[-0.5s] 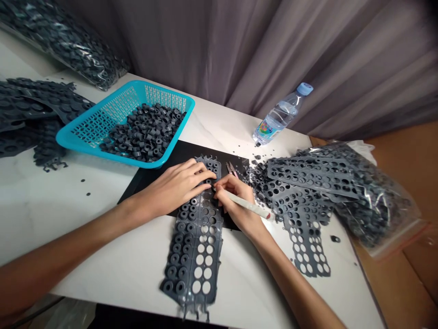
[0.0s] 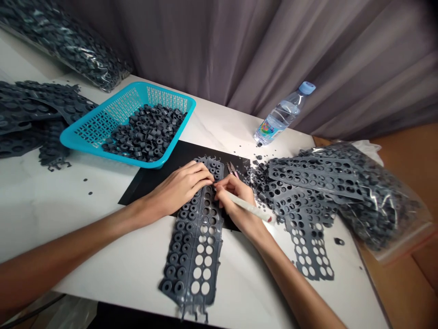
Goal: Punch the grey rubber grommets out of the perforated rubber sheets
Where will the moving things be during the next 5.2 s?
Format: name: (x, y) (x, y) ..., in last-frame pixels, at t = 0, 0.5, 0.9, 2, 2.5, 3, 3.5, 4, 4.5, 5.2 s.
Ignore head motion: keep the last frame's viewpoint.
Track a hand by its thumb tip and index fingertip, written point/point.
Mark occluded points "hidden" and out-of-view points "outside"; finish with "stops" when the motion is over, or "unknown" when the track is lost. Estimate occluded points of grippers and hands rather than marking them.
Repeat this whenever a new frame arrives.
white craft knife: (246, 206) (250, 202) (244, 207) (252, 201) (249, 204) (245, 207) (251, 202) (246, 208) (259, 204) (252, 203)
right hand: (217, 189)/(219, 193) (218, 188)/(220, 189) (217, 191)/(220, 195) (221, 187)/(222, 189) (219, 189)/(221, 192) (218, 189)/(222, 196) (220, 187)/(222, 191) (219, 189)/(223, 196) (224, 183)/(227, 188) (219, 187)/(222, 193)

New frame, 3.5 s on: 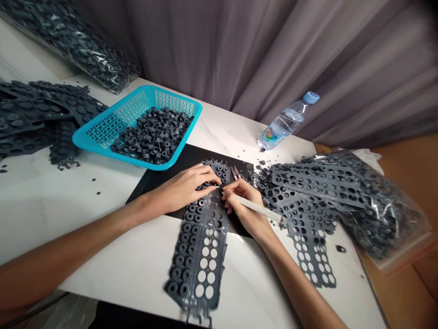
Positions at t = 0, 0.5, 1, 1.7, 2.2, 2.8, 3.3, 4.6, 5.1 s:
white craft knife: (255, 207) (251, 212) (264, 209) (256, 207) (257, 207) (256, 207) (261, 205) (286, 199) (293, 200)
left hand: (216, 186)/(221, 185) (219, 187)/(218, 188) (215, 188)/(218, 188) (217, 191)/(217, 188) (215, 190)/(219, 190) (218, 184)/(217, 188) (221, 178)/(221, 180) (221, 193)/(222, 181) (221, 194)/(221, 190)
right hand: (225, 191)/(227, 195) (224, 193)/(228, 200) (230, 187)/(232, 192) (224, 190)/(226, 196) (224, 192)/(226, 196) (223, 192)/(227, 196) (228, 187)/(230, 193) (278, 177)/(274, 181) (281, 175)/(275, 176)

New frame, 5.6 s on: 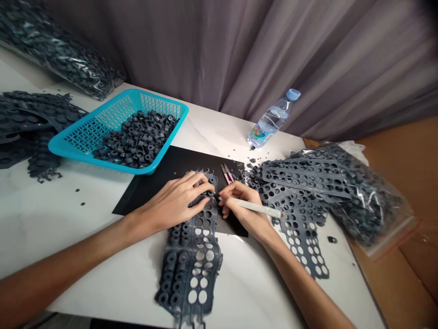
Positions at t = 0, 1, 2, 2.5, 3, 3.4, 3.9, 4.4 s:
white craft knife: (255, 207) (252, 207) (251, 210) (253, 207) (247, 212) (245, 211) (244, 210) (254, 209)
left hand: (208, 195)/(212, 191) (204, 190)/(212, 190) (210, 185)/(211, 189) (206, 189)/(209, 187) (203, 192)/(211, 192) (205, 191)/(211, 191) (208, 176)/(209, 178) (209, 184)/(215, 182)
right hand: (223, 197)/(223, 197) (221, 196)/(220, 197) (220, 199)/(220, 199) (222, 193)/(224, 194) (216, 196)/(215, 197) (216, 195)/(215, 197) (215, 196)/(216, 198) (223, 186)/(223, 190)

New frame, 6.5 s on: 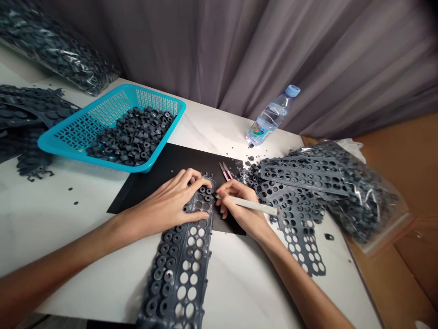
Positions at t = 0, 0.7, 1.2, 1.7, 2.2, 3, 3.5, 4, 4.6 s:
grey rubber grommet: hidden hidden (209, 190) (209, 191) (209, 193) (209, 197) (211, 200) (211, 199) (214, 197)
left hand: (208, 212)/(210, 189) (208, 187)/(210, 191) (211, 187)/(215, 185) (212, 185)/(219, 189) (213, 185)/(221, 190) (216, 188)/(226, 195) (215, 192)/(223, 199) (216, 203)/(223, 200) (216, 197)/(220, 196)

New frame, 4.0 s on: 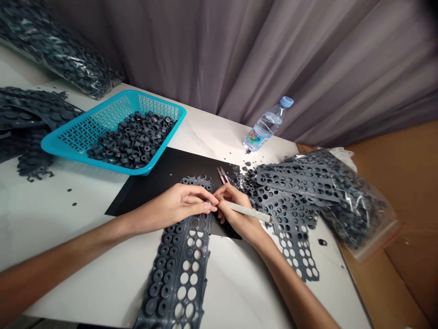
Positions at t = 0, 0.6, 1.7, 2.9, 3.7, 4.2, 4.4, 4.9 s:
left hand: (214, 206)/(220, 204) (213, 201)/(217, 200) (213, 199)/(215, 201) (212, 210)/(214, 209) (211, 203)/(215, 207) (211, 212)/(214, 213) (212, 215)/(216, 215) (214, 216)/(217, 216)

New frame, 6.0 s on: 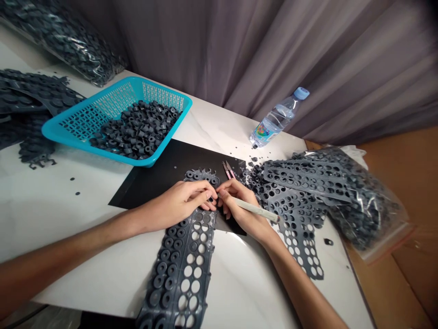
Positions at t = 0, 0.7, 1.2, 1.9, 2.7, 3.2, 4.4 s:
grey rubber grommet: hidden (203, 165) (200, 169) (195, 155) (212, 176) (212, 177) (212, 183)
left hand: (217, 193)/(218, 200) (205, 163)/(203, 161) (211, 176)/(207, 168) (207, 162)/(203, 154) (215, 183)/(218, 172) (215, 181)/(221, 173) (216, 188)/(223, 181)

